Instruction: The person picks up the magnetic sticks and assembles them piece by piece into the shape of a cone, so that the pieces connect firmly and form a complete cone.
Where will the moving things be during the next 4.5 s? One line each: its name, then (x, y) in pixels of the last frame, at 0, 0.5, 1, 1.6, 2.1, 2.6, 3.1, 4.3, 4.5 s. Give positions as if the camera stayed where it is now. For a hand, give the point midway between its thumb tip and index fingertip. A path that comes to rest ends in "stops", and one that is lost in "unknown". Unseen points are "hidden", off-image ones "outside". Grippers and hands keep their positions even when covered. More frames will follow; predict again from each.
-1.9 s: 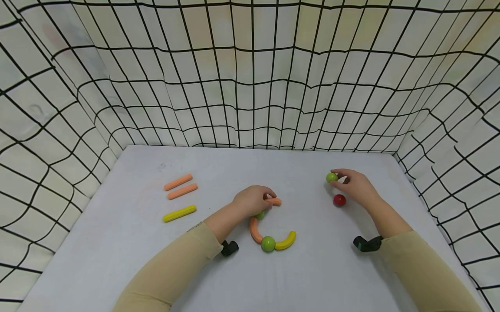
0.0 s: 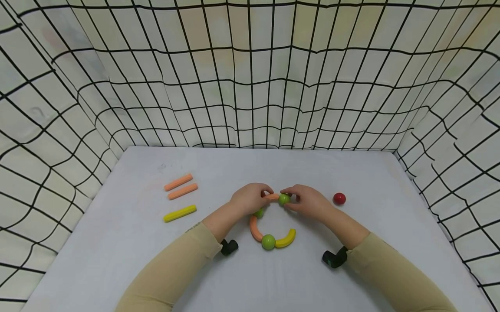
green magnetic ball: (284, 199) (283, 199) (283, 199) (283, 199) (283, 199) (281, 199) (277, 202) stops
ring of curved magnetic sticks and green balls: (255, 230) (255, 231) (254, 230) (254, 230) (254, 230) (255, 231) (259, 235) (263, 237) (263, 237)
left hand: (262, 197) (261, 197) (261, 197) (261, 197) (260, 197) (259, 198) (254, 202) (253, 206) (253, 206)
right hand: (273, 200) (273, 199) (280, 201) (281, 219) (278, 235) (280, 235) (280, 224) (280, 215) (278, 217)

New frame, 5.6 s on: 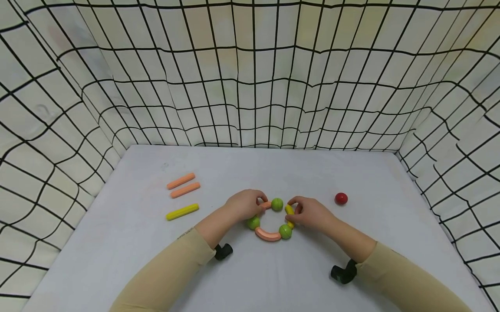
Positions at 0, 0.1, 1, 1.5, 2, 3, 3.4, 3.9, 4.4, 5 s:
left hand: (257, 206) (257, 206) (258, 206) (257, 204) (255, 203) (252, 206) (251, 213) (243, 210) (211, 198) (186, 202)

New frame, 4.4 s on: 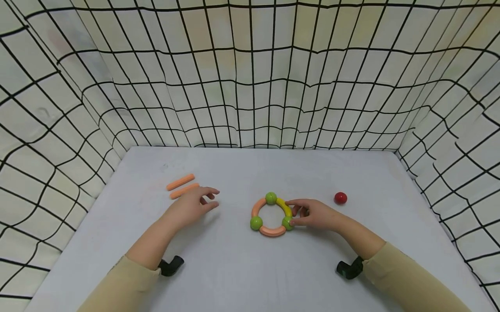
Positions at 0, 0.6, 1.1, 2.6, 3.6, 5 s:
straight yellow magnetic stick: (183, 212) (183, 212) (184, 211) (219, 193) (258, 184) (273, 187)
left hand: (210, 199) (186, 203) (185, 210) (216, 191) (251, 181) (266, 185)

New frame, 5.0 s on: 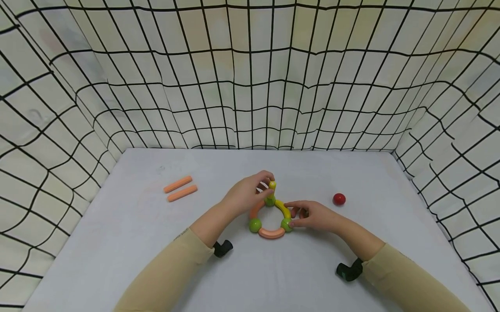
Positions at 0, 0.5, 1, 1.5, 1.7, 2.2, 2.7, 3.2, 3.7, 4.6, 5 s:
straight orange magnetic stick: (182, 193) (182, 193) (182, 193) (182, 193) (182, 193) (182, 193) (182, 193) (191, 191) (192, 191) (220, 198) (232, 202)
left hand: (264, 187) (265, 189) (259, 184) (238, 182) (223, 182) (188, 184) (182, 186) (185, 185) (187, 189) (214, 194) (225, 198)

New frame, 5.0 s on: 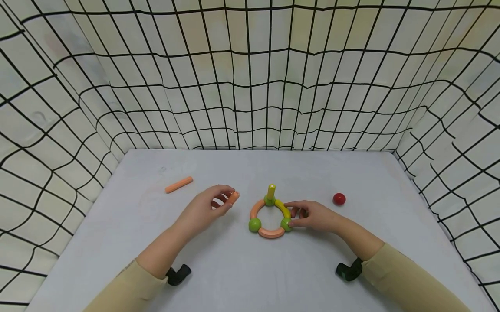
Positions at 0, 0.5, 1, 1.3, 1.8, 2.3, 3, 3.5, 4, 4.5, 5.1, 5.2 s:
green magnetic ball: (270, 201) (270, 201) (270, 201) (270, 201) (270, 201) (270, 201) (270, 201) (272, 200) (279, 201) stops
ring of curved magnetic sticks and green balls: (271, 234) (271, 234) (271, 234) (271, 234) (271, 234) (271, 234) (271, 234) (269, 232) (262, 229) (258, 225) stops
straight orange magnetic stick: (230, 201) (245, 205) (255, 208) (255, 209) (256, 211) (256, 212) (256, 212) (256, 208) (256, 201) (255, 196) stops
left hand: (225, 198) (238, 203) (247, 206) (248, 208) (248, 208) (243, 216) (241, 225) (240, 221) (240, 213) (238, 208) stops
right hand: (276, 215) (276, 215) (276, 215) (276, 215) (276, 216) (276, 220) (277, 222) (278, 222) (275, 225) (270, 226) (274, 220) (277, 214)

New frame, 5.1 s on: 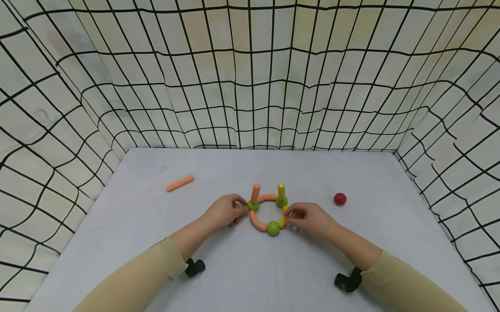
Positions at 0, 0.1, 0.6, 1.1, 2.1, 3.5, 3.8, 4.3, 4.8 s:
straight orange magnetic stick: (180, 183) (180, 183) (180, 183) (180, 183) (180, 183) (180, 183) (186, 180) (185, 181) (191, 182)
left hand: (238, 207) (239, 208) (239, 207) (240, 203) (222, 194) (181, 175) (181, 176) (179, 179) (188, 178)
right hand: (275, 219) (278, 214) (278, 202) stops

